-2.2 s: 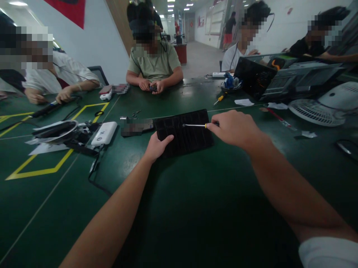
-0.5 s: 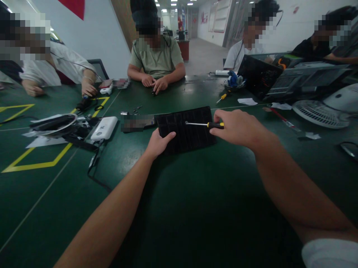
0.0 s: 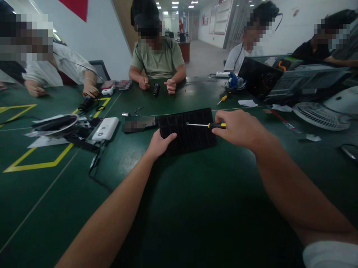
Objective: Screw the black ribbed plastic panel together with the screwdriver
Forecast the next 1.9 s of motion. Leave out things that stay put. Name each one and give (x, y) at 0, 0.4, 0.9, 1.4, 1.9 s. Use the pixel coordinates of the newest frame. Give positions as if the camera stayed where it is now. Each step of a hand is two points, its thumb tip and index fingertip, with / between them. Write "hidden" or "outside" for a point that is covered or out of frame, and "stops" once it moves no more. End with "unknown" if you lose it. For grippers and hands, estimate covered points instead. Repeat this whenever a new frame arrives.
right hand: (215, 129)/(217, 125) (213, 126)/(216, 125) (213, 122)/(219, 127) (215, 128)/(217, 126) (213, 127)/(216, 127)

